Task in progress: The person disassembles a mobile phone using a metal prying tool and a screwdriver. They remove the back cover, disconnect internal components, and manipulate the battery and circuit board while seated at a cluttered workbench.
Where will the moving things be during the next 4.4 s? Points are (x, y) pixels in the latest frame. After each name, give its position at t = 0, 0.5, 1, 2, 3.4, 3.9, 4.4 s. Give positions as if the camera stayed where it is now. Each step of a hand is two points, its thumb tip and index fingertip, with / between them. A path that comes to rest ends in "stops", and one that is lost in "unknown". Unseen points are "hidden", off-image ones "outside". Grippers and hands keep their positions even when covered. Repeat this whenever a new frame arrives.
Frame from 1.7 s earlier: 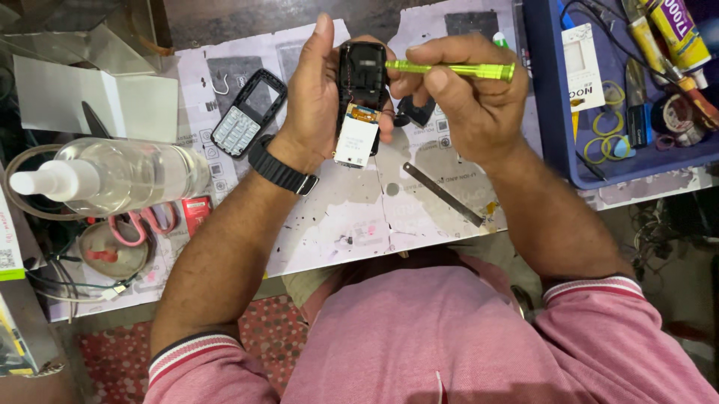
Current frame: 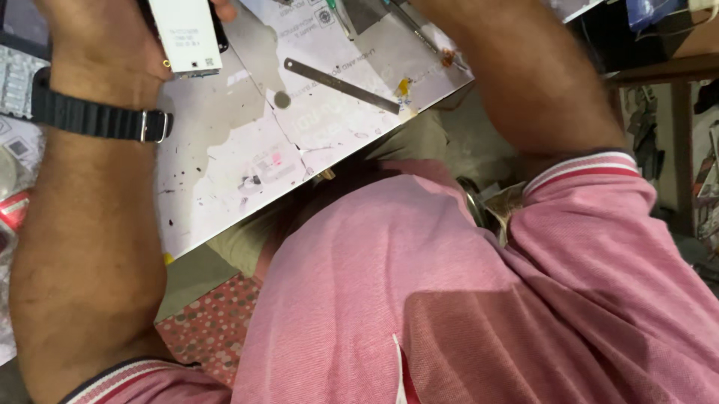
opened black phone with white display panel: (185, 25) hidden hidden outside outside outside outside
flat metal prying strip: (342, 86) (326, 92) (340, 41) stops

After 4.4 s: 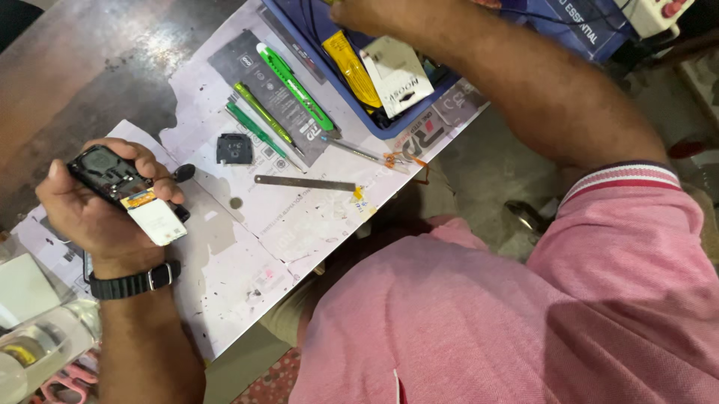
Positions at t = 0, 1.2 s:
opened black phone with white display panel: (127, 193) (148, 181)
left hand: (55, 169)/(128, 172) (98, 156)/(152, 169)
right hand: (323, 24)/(335, 8) (352, 40)/(361, 45)

